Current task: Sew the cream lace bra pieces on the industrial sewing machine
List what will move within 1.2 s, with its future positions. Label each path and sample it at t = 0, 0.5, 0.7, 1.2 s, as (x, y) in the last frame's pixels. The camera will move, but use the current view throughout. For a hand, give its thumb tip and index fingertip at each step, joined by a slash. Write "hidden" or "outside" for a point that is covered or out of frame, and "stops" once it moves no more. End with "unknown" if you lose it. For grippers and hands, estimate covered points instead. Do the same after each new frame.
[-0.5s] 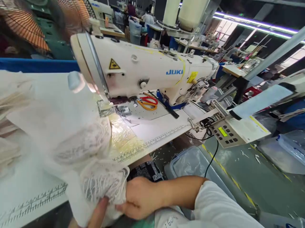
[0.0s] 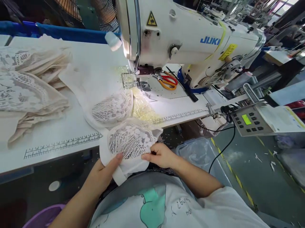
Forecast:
cream lace bra piece: (117, 127) (115, 144) (114, 143) (128, 126)
left hand: (125, 152)/(122, 152) (84, 128)/(92, 126) (97, 110)/(94, 112) (126, 115)/(120, 127)
right hand: (140, 158)/(154, 159) (138, 190)/(145, 189) (142, 167)/(149, 163) (131, 115)/(143, 117)

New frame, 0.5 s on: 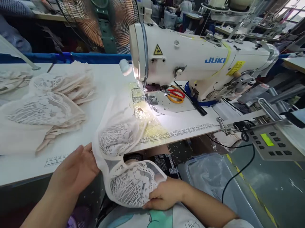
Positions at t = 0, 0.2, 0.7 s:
cream lace bra piece: (122, 158) (121, 158) (135, 140)
left hand: (96, 143)/(103, 140) (108, 126)/(106, 126) (134, 130)/(128, 141)
right hand: (141, 212)/(149, 212) (147, 185)/(155, 180) (139, 130)/(150, 131)

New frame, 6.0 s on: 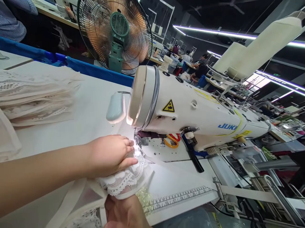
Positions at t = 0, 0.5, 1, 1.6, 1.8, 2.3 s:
cream lace bra piece: (110, 189) (110, 184) (93, 193) (90, 199) (90, 189) (89, 172)
left hand: (135, 158)/(132, 153) (133, 156)/(131, 146) (117, 167)/(131, 162) (123, 177)/(139, 176) (123, 168)/(138, 169) (121, 151)/(131, 155)
right hand: outside/(97, 166) outside/(101, 163) outside/(107, 204) (143, 188)/(134, 176) (139, 184)/(132, 172) (131, 181)/(130, 163)

